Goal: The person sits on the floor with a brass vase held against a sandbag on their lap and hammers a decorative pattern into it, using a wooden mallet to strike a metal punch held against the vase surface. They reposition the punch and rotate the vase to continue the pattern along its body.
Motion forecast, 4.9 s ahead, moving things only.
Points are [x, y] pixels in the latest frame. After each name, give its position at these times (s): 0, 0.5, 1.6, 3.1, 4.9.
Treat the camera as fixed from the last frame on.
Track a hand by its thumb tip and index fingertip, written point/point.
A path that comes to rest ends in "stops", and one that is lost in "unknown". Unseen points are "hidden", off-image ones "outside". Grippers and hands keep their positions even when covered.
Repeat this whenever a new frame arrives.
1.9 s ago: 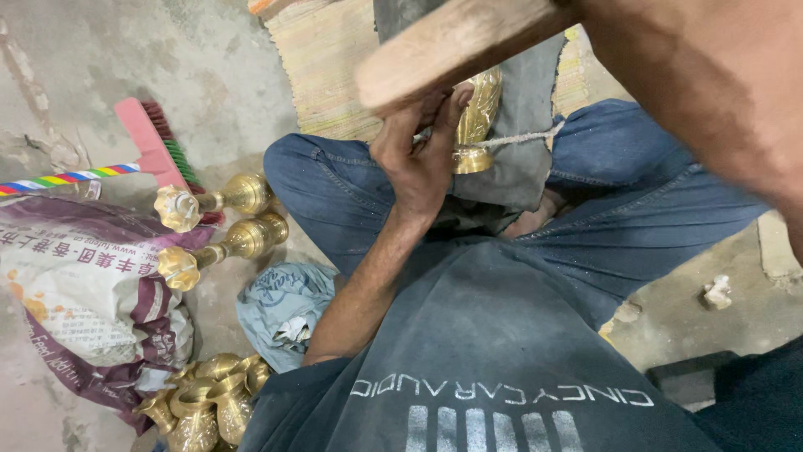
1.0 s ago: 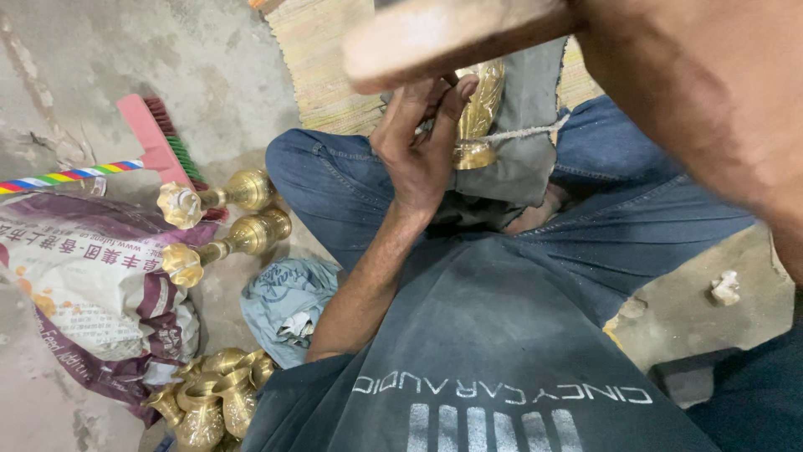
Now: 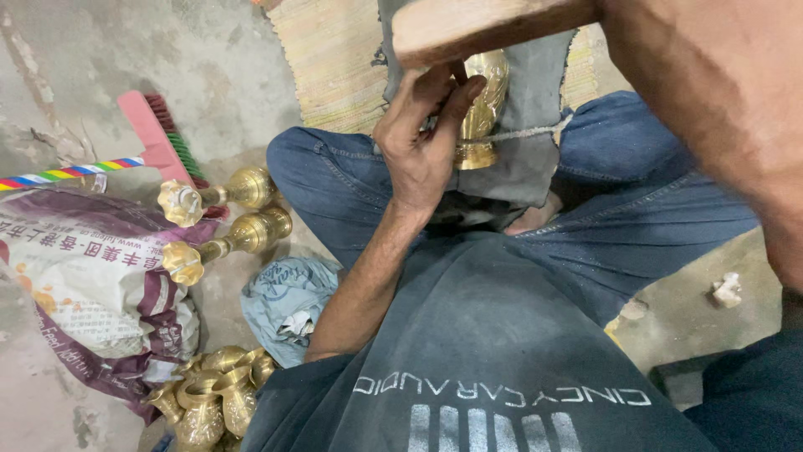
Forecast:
right hand: [593, 12]/[606, 3] [591, 11]/[598, 15] [596, 22]/[612, 25] [616, 45]/[616, 28] unknown

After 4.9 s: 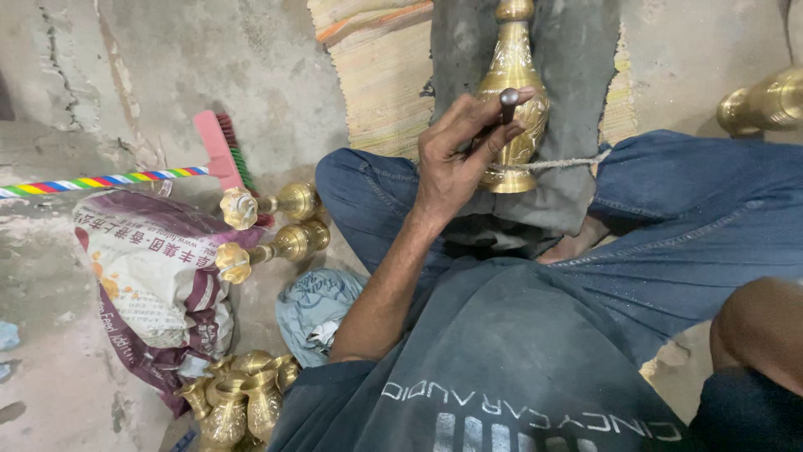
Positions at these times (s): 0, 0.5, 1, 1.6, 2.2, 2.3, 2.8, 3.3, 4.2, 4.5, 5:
wooden mallet: hidden hidden hidden hidden [733, 102] [578, 73] [543, 38] [536, 40] [573, 54] [660, 24] [582, 60]
metal punch: [508, 107] [509, 108] [496, 110] [489, 105] [476, 85] [462, 69] [449, 85] [541, 90] [547, 106] [554, 98] [546, 108]
left hand: [513, 131]/[514, 94] [517, 132]/[516, 96] [510, 134]/[509, 98] [496, 128]/[496, 92] [498, 114]/[489, 86] [486, 97]/[480, 67] [478, 108]/[471, 75] [539, 127]/[538, 82] [540, 133]/[542, 97] [539, 134]/[542, 99] [539, 134]/[546, 90]

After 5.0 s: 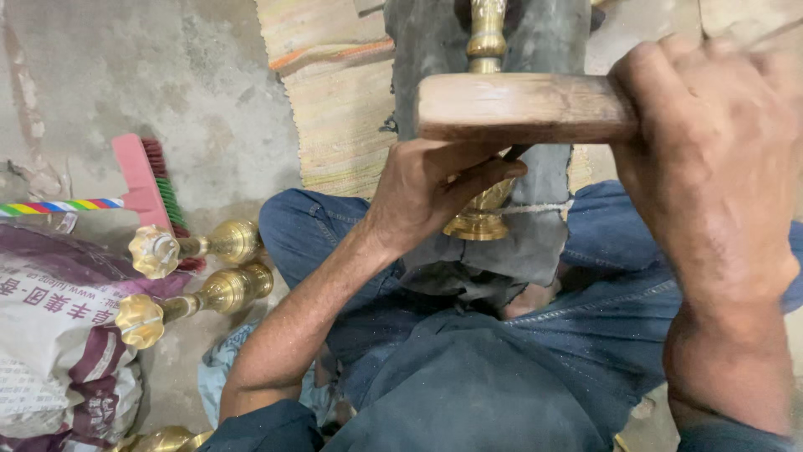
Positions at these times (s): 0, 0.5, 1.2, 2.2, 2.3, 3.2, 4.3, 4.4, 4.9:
wooden mallet: [552, 108] [571, 103] [661, 66] [632, 110] [668, 89] [591, 115] [637, 64] [582, 92] [685, 73]
metal punch: [514, 153] [517, 151] [526, 147] [534, 149] [536, 148] [522, 151] [517, 130] [512, 138] [524, 130]
left hand: [507, 180]/[514, 136] [508, 177]/[520, 142] [506, 181]/[516, 146] [513, 182]/[529, 148] [509, 183]/[526, 141] [507, 174]/[520, 142] [499, 167]/[511, 124] [502, 165]/[513, 126] [504, 168]/[517, 119]
right hand: [643, 111]/[651, 94] [621, 116]/[644, 98] [618, 129]/[653, 83] [622, 131]/[652, 118] [611, 129]/[646, 117] [654, 153]/[674, 128] [638, 133]/[660, 102] [648, 125]/[661, 95] [663, 127]/[684, 102]

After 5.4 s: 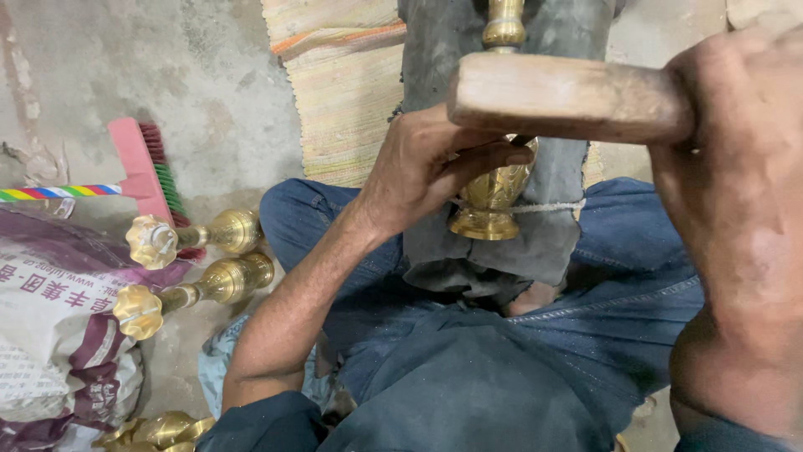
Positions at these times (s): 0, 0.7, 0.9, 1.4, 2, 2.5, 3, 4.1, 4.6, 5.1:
wooden mallet: [590, 100] [507, 99] [533, 86] [569, 67] [556, 118] [563, 118] [571, 120] [546, 135] [556, 132] [559, 96]
metal punch: [522, 141] [454, 155] [467, 162] [468, 165] [475, 165] [491, 168] hidden hidden hidden [499, 164]
engraved brass vase: [497, 148] [484, 138] [490, 131] [505, 182] stops
left hand: [508, 163]/[526, 117] [451, 164]/[449, 144] [460, 172]/[456, 149] [494, 182]/[483, 145] [485, 181]/[478, 159] [496, 181]/[491, 158] [494, 182]/[491, 163] [495, 187]/[492, 164] stops
right hand: [647, 116]/[681, 113] [487, 179]/[533, 83] [513, 176]/[537, 85] [540, 134]/[583, 95] [623, 132]/[614, 85] [657, 128]/[662, 96] [643, 134]/[643, 88] [660, 141]/[662, 114] [643, 130]/[653, 101] [639, 128]/[644, 95]

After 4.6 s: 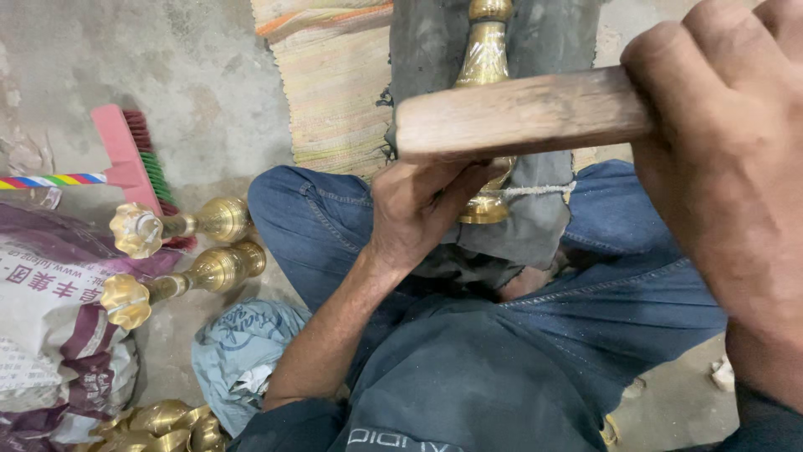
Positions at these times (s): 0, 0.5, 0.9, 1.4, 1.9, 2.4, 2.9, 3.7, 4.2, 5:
wooden mallet: [546, 113] [549, 76] [556, 80] [528, 123] [536, 130] [535, 124] [530, 114] [530, 159] [516, 153] [576, 104]
left hand: [490, 175]/[489, 151] [486, 177]/[486, 149] [484, 179]/[485, 155] [484, 178]/[479, 150] [481, 180]/[474, 161] [481, 178]/[476, 157] [477, 181]/[474, 163] [466, 195]/[463, 177] [458, 196]/[444, 172] [494, 185]/[501, 152]
right hand: [634, 111]/[644, 80] [630, 108]/[635, 73] [642, 116]/[645, 87] [629, 123]/[643, 90] [654, 118]/[647, 100] [640, 123]/[635, 96] [644, 121]/[639, 101] [626, 133]/[623, 100] [632, 125]/[617, 102] [625, 128]/[642, 105]

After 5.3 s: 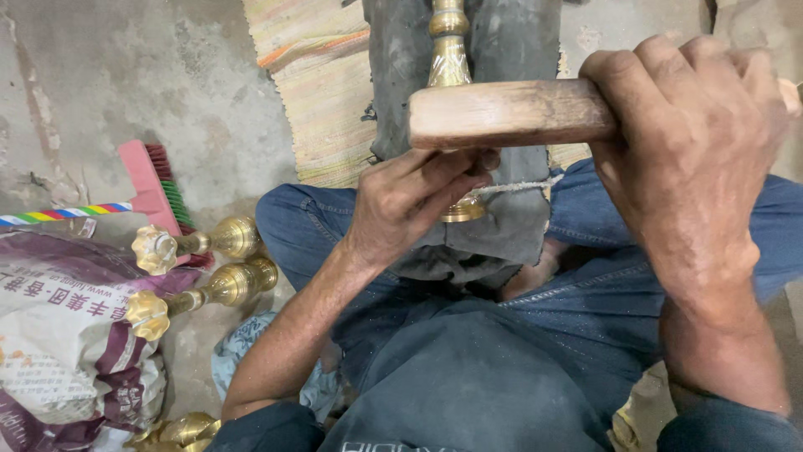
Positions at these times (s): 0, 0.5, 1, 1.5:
wooden mallet: [546, 113] [528, 134] [537, 139] [553, 112]
right hand: [623, 126]/[614, 99] [600, 114]/[600, 100] [598, 129]/[610, 110] [603, 135]/[610, 106]

